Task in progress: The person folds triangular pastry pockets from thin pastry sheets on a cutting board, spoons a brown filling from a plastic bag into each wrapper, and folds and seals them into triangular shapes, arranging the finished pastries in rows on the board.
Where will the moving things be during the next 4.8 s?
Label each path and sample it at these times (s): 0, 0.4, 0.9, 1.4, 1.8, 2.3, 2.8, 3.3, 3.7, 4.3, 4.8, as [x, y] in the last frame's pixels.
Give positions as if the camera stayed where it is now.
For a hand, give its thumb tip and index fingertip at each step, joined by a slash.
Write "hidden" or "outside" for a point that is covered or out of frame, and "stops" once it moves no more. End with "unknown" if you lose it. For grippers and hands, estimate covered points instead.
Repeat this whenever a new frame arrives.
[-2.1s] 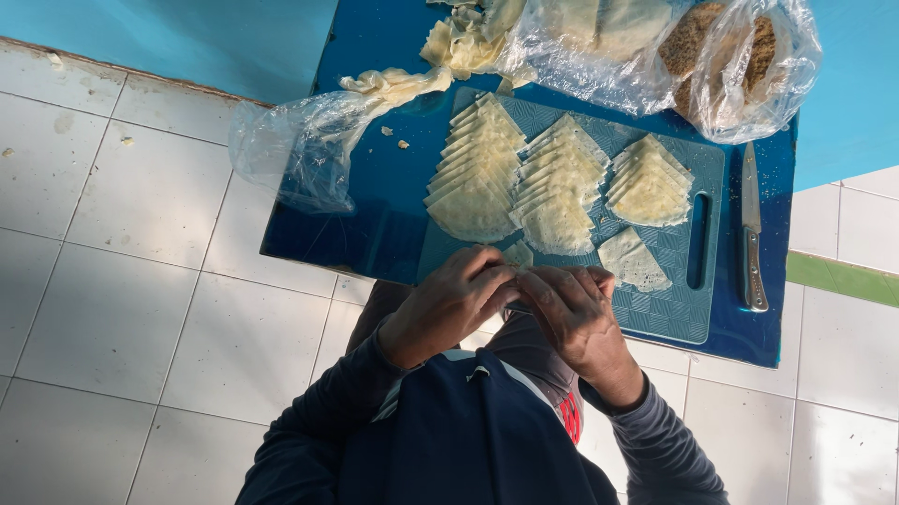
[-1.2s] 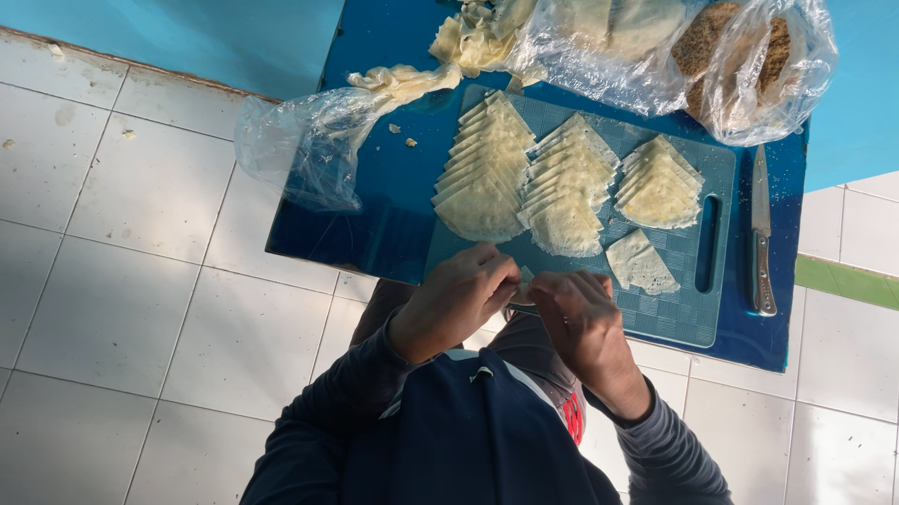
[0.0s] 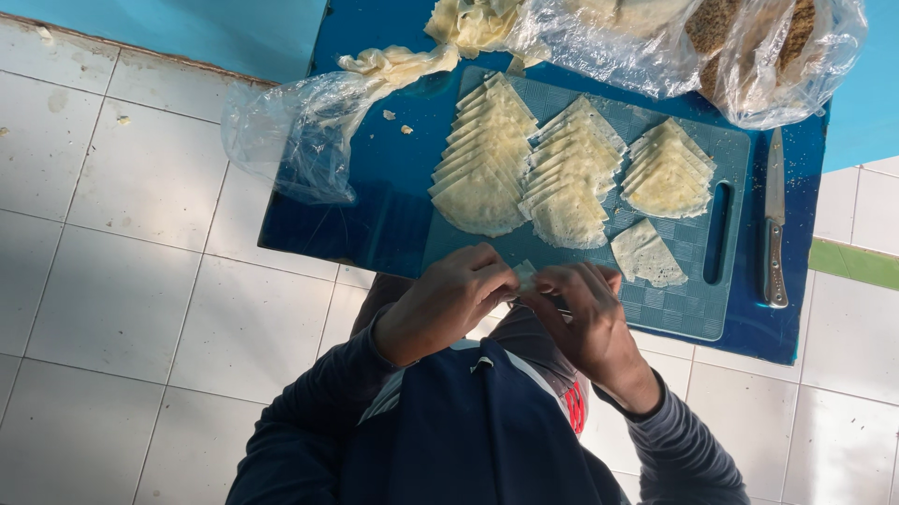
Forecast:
small rolled pastry wrapper: [524, 279] [524, 281] [525, 278] [523, 280] [523, 280] [521, 277] [523, 275] [524, 271] [520, 260] [536, 269] [546, 309]
left hand: [510, 297]/[510, 289] [511, 299]/[523, 278] [512, 300]/[523, 280] [513, 298]/[516, 282] [515, 293]/[510, 281] [519, 285]/[512, 273] [515, 291]/[513, 273] [509, 290]/[516, 270] [514, 276]/[514, 253] [524, 274]/[525, 254] [530, 317]/[535, 295]
right hand: [525, 299]/[537, 282] [522, 310]/[533, 288] [532, 298]/[532, 282] [523, 302]/[529, 286] [520, 304]/[532, 293] [528, 295]/[530, 274] [531, 293]/[531, 277] [543, 294]/[531, 261] [541, 283]/[531, 239] [536, 285]/[548, 258] [548, 336]/[567, 290]

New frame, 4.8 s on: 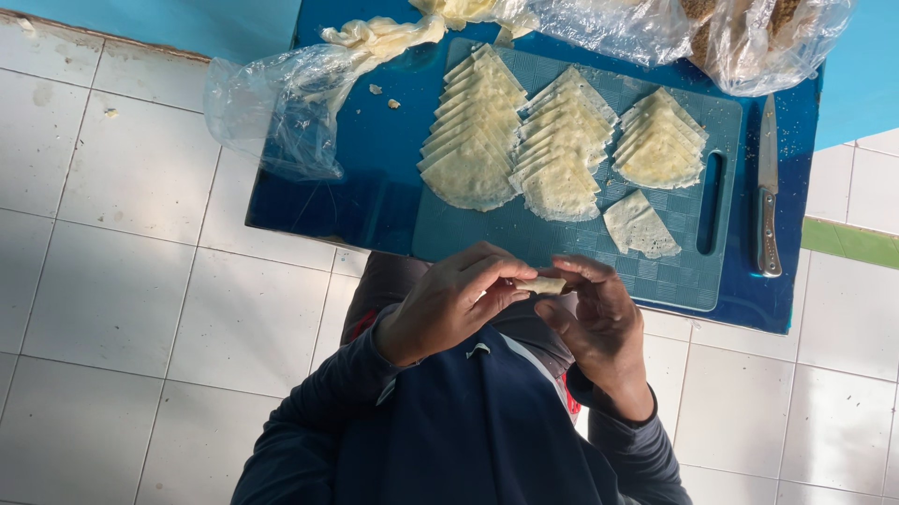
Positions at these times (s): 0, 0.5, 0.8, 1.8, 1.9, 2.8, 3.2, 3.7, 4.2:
small rolled pastry wrapper: [539, 285] [515, 320] hidden hidden hidden hidden hidden hidden hidden
triangular pastry wrapper: [563, 191] [563, 191] [563, 191] [563, 191] [563, 191] [562, 190] [620, 205] [531, 237] [539, 252]
left hand: [524, 293]/[528, 270] [513, 330]/[509, 310] [445, 287]/[440, 263] [455, 229]/[441, 215] [479, 243]/[473, 221] [534, 218]/[523, 178] [528, 222]/[527, 182] [506, 240]/[499, 218] [515, 240]/[504, 236]
right hand: [542, 312]/[561, 266] [519, 321]/[523, 306] [489, 263]/[497, 256] [588, 266]/[594, 240] [573, 242]/[579, 214] [575, 184]/[577, 180] [628, 177]/[628, 178] [535, 276]/[532, 254] [805, 45]/[810, 42]

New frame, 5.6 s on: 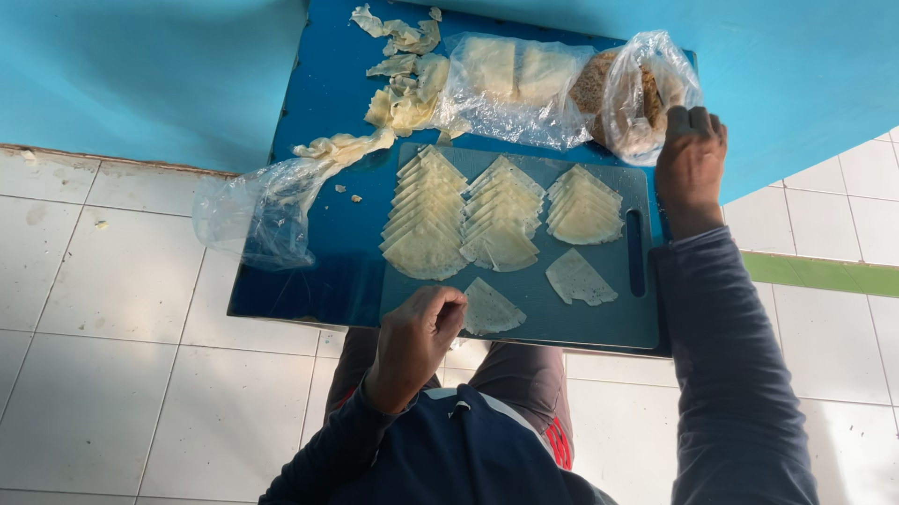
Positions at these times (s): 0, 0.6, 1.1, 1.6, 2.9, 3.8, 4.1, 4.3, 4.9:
small clear plastic spoon: [663, 112] [659, 124] [665, 134] [663, 131] [507, 321] [514, 319] [513, 316] [578, 282] hidden
right hand: [677, 120]/[673, 111] [672, 117]/[671, 116] [696, 117]/[691, 115] [683, 119]/[677, 116] [536, 342]/[530, 325] [553, 330]/[540, 324] [555, 327]/[542, 322] [625, 299]/[618, 299] [575, 304]/[575, 279]

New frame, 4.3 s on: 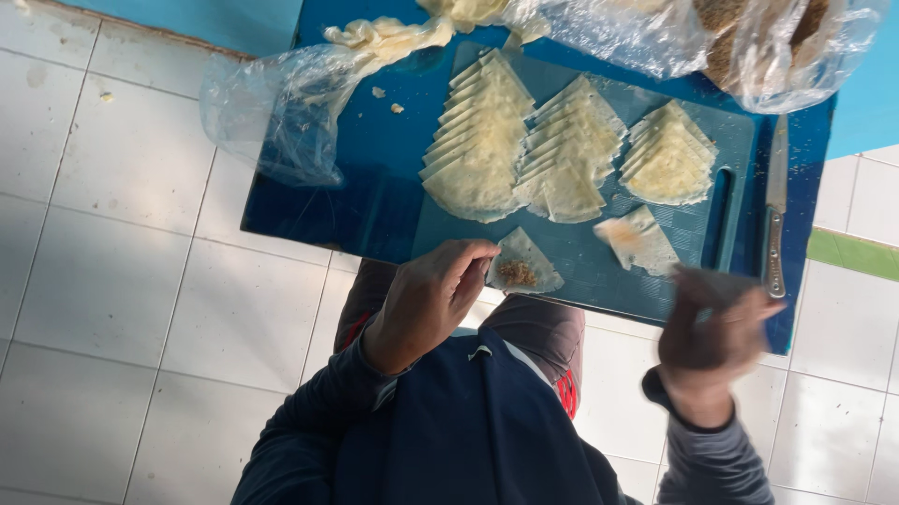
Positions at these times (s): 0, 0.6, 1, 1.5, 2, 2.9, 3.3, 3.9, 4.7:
triangular pastry wrapper: [521, 265] [524, 265] [524, 264] [527, 263] [526, 263] [519, 253] [520, 254] [519, 248] [515, 247]
left hand: [488, 265]/[490, 247] [490, 266]/[500, 251] [499, 271]/[505, 255] [503, 279]/[508, 261] [502, 281]/[509, 261] [509, 291]/[515, 266] [512, 293]/[513, 267] [509, 263]/[504, 255] [511, 264]/[503, 255]
right hand: [688, 273]/[681, 273] [627, 268]/[636, 242] [557, 292]/[557, 272] [562, 277]/[564, 260] [564, 285]/[558, 272] [523, 293]/[523, 273] [528, 286]/[526, 271] [527, 264]/[529, 245] [517, 283]/[525, 260]

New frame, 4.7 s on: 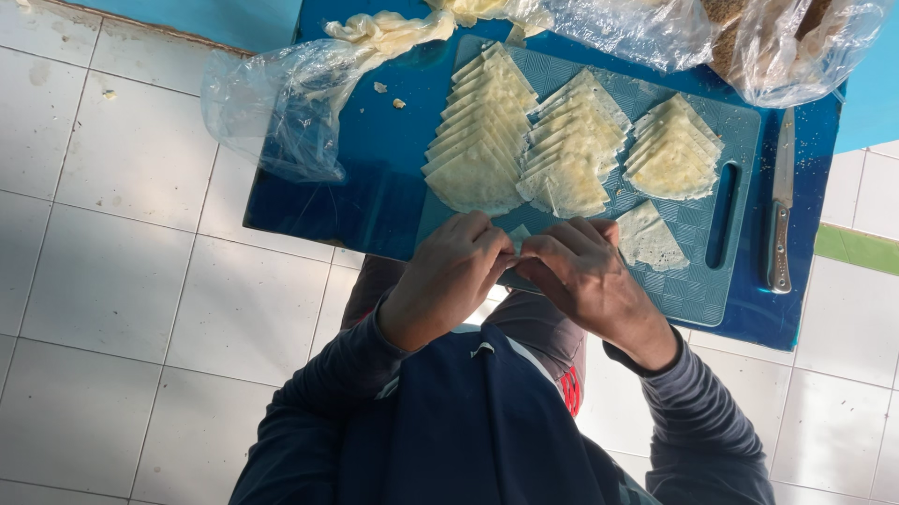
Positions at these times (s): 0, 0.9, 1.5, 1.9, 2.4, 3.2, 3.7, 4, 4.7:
triangular pastry wrapper: [518, 243] [519, 238] [520, 238] [515, 254] [514, 236] [509, 288] hidden hidden hidden
torn lacy pastry wrapper: [649, 237] [649, 237] [649, 237] [649, 237] [649, 237] [649, 237] [649, 237] [643, 233] [536, 241]
left hand: [514, 260]/[506, 251] [513, 249]/[505, 239] [510, 249]/[506, 235] [505, 259]/[504, 248] [498, 236]/[502, 208] [489, 227]/[499, 205] [492, 230]/[497, 205] [495, 234]/[497, 206] [504, 252]/[507, 218]
right hand: [520, 279]/[528, 255] [527, 254]/[526, 236] [532, 257]/[531, 237] [529, 281]/[527, 249] [520, 262]/[528, 212] [513, 304]/[511, 299] [538, 338]/[538, 310] [631, 268]/[644, 245] [530, 270]/[531, 256]

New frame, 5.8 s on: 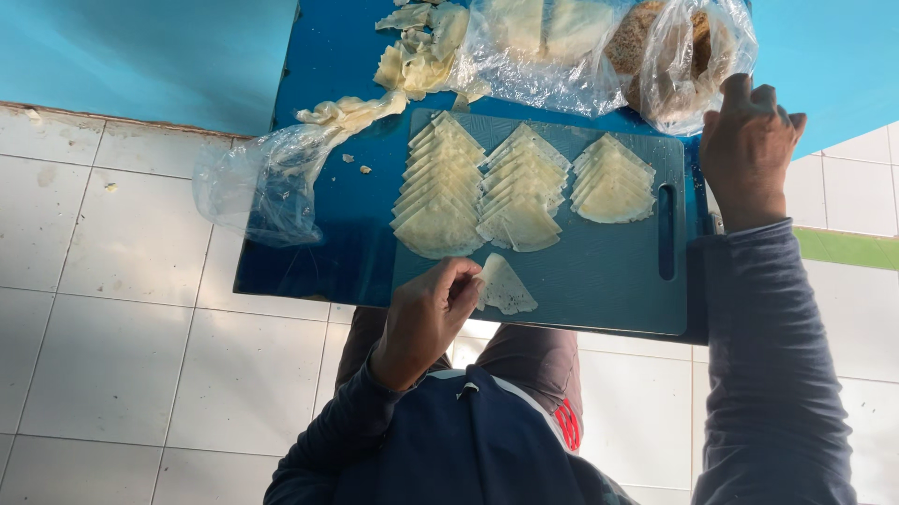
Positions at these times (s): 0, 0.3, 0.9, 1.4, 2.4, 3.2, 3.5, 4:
small clear plastic spoon: hidden [714, 83] [706, 88] [725, 72] [710, 91] [718, 81] [725, 102] [528, 281]
right hand: [717, 110]/[728, 90] [746, 91]/[740, 88] [728, 98]/[719, 82] [761, 91]/[746, 76] [732, 94]/[723, 92] [750, 80]/[738, 74] [751, 125]/[744, 111] [567, 288]/[562, 283]

